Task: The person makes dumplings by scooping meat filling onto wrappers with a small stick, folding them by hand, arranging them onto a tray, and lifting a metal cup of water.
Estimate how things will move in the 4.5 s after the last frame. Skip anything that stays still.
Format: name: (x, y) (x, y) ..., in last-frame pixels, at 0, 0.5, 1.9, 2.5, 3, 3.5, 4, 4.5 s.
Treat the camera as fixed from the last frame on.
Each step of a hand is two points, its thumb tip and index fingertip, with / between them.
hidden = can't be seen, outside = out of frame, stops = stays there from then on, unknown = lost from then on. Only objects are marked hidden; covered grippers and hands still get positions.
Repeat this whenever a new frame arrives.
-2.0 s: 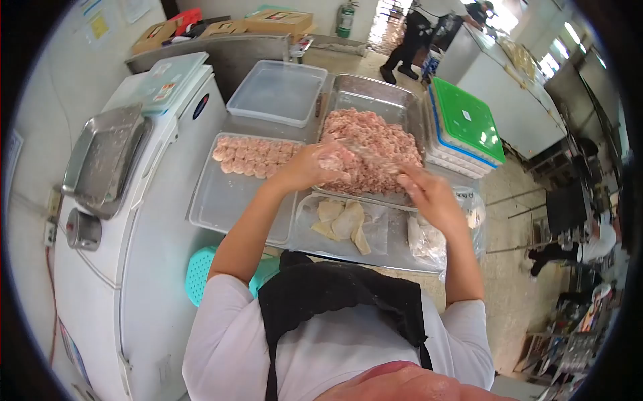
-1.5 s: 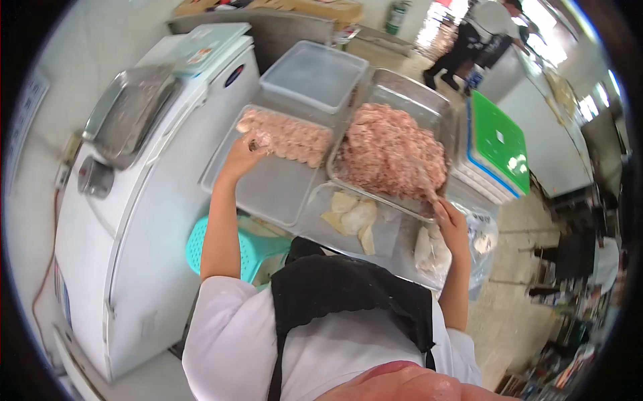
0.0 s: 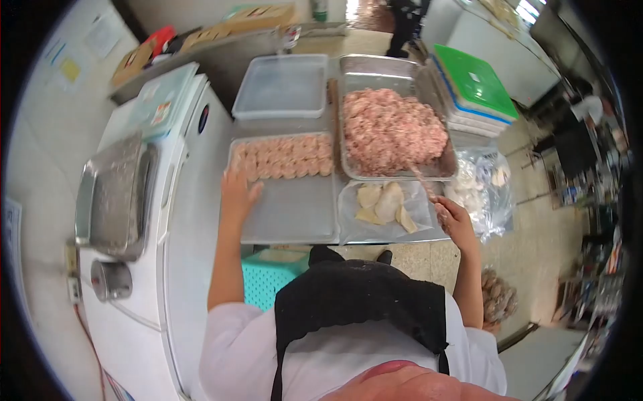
flat wooden spreading stick: (425, 185) (437, 188) hidden (387, 172) (418, 138) (412, 152) (417, 135) (407, 148)
meat dumpling in round wrapper: hidden hidden (388, 195) (373, 185) (381, 138) (386, 140) (380, 138) (369, 149)
left hand: (259, 184)/(249, 164) (406, 224)/(408, 214) (383, 204)/(384, 195) (364, 189)/(363, 182) (374, 125)/(377, 118) (353, 123)/(381, 121) (393, 145)/(371, 114) (383, 162)/(376, 145)
right hand: (437, 206)/(431, 202) (453, 203)/(446, 192) (409, 171)/(412, 171) (400, 172)/(404, 174) (428, 147)/(420, 146) (436, 165)/(430, 154) (442, 155)/(433, 142) (436, 160)/(426, 146)

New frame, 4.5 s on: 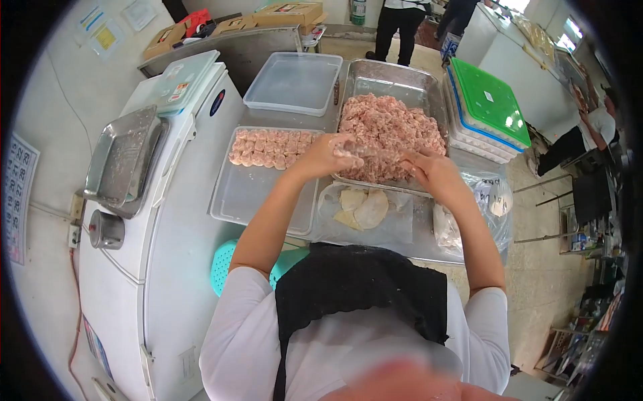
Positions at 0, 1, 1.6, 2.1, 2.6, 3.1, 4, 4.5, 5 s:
flat wooden spreading stick: (383, 154) (425, 166) (406, 172) (367, 176) (409, 206) (411, 191) (399, 184) (393, 180) (372, 177)
meat dumpling in round wrapper: (345, 150) (376, 159) (361, 165) (264, 176) (309, 182) (310, 176) stops
meat dumpling in round wrapper: hidden hidden hidden hidden hidden hidden (374, 204) (373, 202) (359, 204)
left hand: (357, 165)/(354, 147) (396, 177)/(391, 149) (382, 185)/(372, 161) (273, 193)/(265, 174) (308, 189)/(300, 161) (304, 183)/(297, 161) (373, 210)/(371, 203) (376, 214)/(374, 207) (348, 195)/(352, 192)
right hand: (412, 171)/(405, 155) (453, 177)/(450, 161) (440, 181)/(434, 168) (384, 195)/(385, 181) (415, 235)/(411, 228) (421, 209)/(414, 210) (407, 179)/(407, 180) (406, 178)/(411, 183) (388, 177)/(392, 182)

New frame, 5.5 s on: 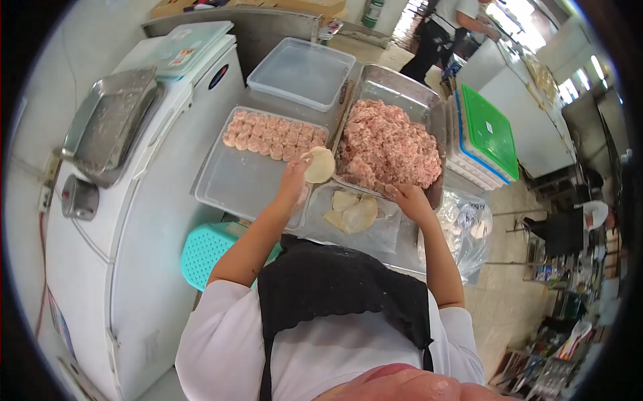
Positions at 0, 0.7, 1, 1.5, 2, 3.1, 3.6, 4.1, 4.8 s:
flat wooden spreading stick: (384, 186) (391, 196) (396, 270) (358, 355) (228, 392) (192, 385) (184, 384) (168, 392) (174, 373)
meat dumpling in round wrapper: (318, 164) (376, 176) (381, 258) (339, 342) (209, 383) (171, 382) (164, 380) (152, 390) (150, 386)
left hand: (310, 156)/(316, 149) (347, 146)/(382, 155) (349, 234)/(386, 240) (309, 330)/(341, 331) (183, 374)/(202, 374) (149, 375)/(161, 373) (147, 374)/(155, 373) (136, 383)/(144, 382) (133, 378)/(141, 378)
right hand: (392, 189)/(394, 195) (395, 217)/(400, 204) (400, 287)/(406, 273) (366, 364)/(367, 355) (242, 400)/(237, 393) (210, 398)/(208, 386) (202, 395)/(196, 388) outside/(179, 394) (197, 393)/(196, 384)

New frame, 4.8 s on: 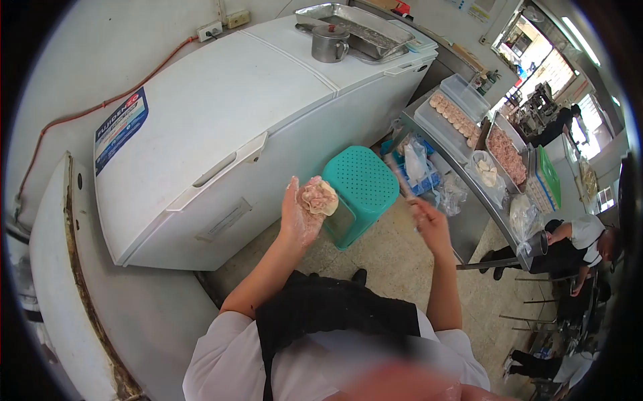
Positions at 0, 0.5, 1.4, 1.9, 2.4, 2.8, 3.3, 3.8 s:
flat wooden spreading stick: (401, 180) (356, 208) (383, 213) (453, 216) (502, 236) (497, 220) (501, 202) (508, 209)
meat dumpling in round wrapper: (318, 197) (319, 200) (365, 204) (451, 198) (508, 219) (493, 199) (468, 134) (468, 136)
left hand: (293, 178)/(319, 179) (291, 174)/(323, 175) (375, 221)/(377, 207) (457, 219)/(453, 205) (511, 235)/(512, 222) (498, 216)/(496, 204) (470, 140)/(470, 126) (467, 139)/(469, 127)
right hand: (415, 209)/(410, 204) (383, 224)/(382, 212) (412, 233)/(410, 218) (486, 243)/(487, 228) (527, 254)/(527, 245) (520, 236)/(521, 228) (513, 207)/(512, 205) (515, 199)/(515, 198)

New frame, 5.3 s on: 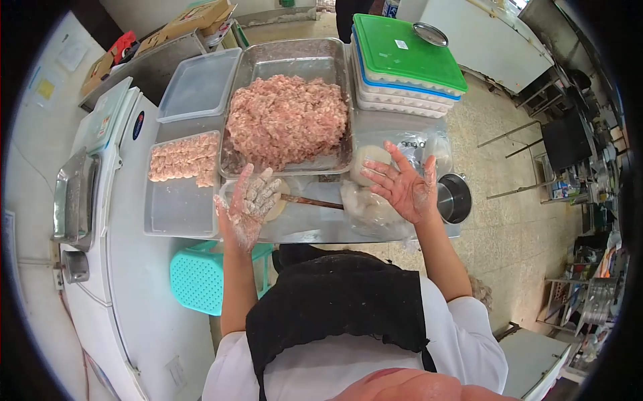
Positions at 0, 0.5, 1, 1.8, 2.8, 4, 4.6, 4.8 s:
large steel cup with handle: (453, 198) (453, 198) (453, 198) (453, 198) (450, 201) (403, 173) (279, 174) (268, 189)
left hand: (212, 195)/(251, 166) (278, 194)/(272, 164) (78, 160)/(65, 118) (78, 84)/(78, 49) (96, 122)/(93, 60) (209, 202)/(210, 169) (193, 203)/(190, 179) (198, 199)/(196, 175)
right hand: (436, 154)/(387, 143) (412, 192)/(400, 190) (415, 187)/(407, 181) (461, 242)/(460, 248) (473, 175)/(470, 192) (461, 118)/(449, 139) (353, 5)/(342, 39) (358, 4)/(348, 30)

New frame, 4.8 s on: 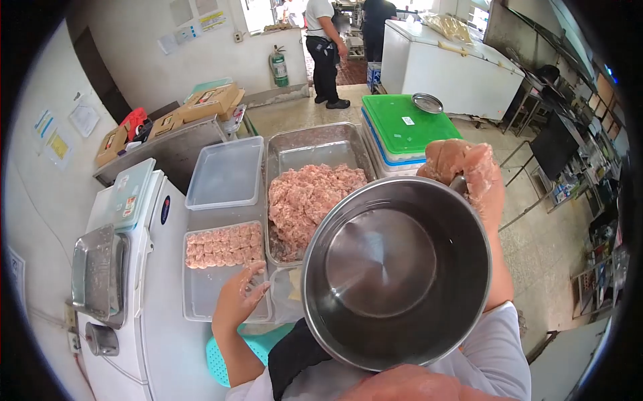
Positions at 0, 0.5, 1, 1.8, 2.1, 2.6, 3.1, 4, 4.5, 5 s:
large steel cup with handle: (396, 273) (420, 284) (449, 278) (435, 265) (439, 270) (440, 288) (448, 296) (453, 283) (510, 196) (444, 130)
left hand: (268, 287)/(262, 266) (273, 289)/(267, 265) (277, 289)/(272, 265) (275, 291)/(268, 268) (277, 292)/(268, 267) (280, 295)/(271, 269) (277, 295)/(269, 269) (285, 294)/(276, 268) (283, 307)/(271, 287) (288, 362)/(270, 350)
right hand: (454, 161)/(438, 168) (510, 184)/(490, 156) (529, 155)/(525, 133) (496, 144)/(481, 147) (498, 144)/(486, 150) (519, 168)/(505, 163) (561, 182)/(546, 177) (518, 175)/(500, 182) (515, 153)/(504, 160) (464, 107)/(455, 110)

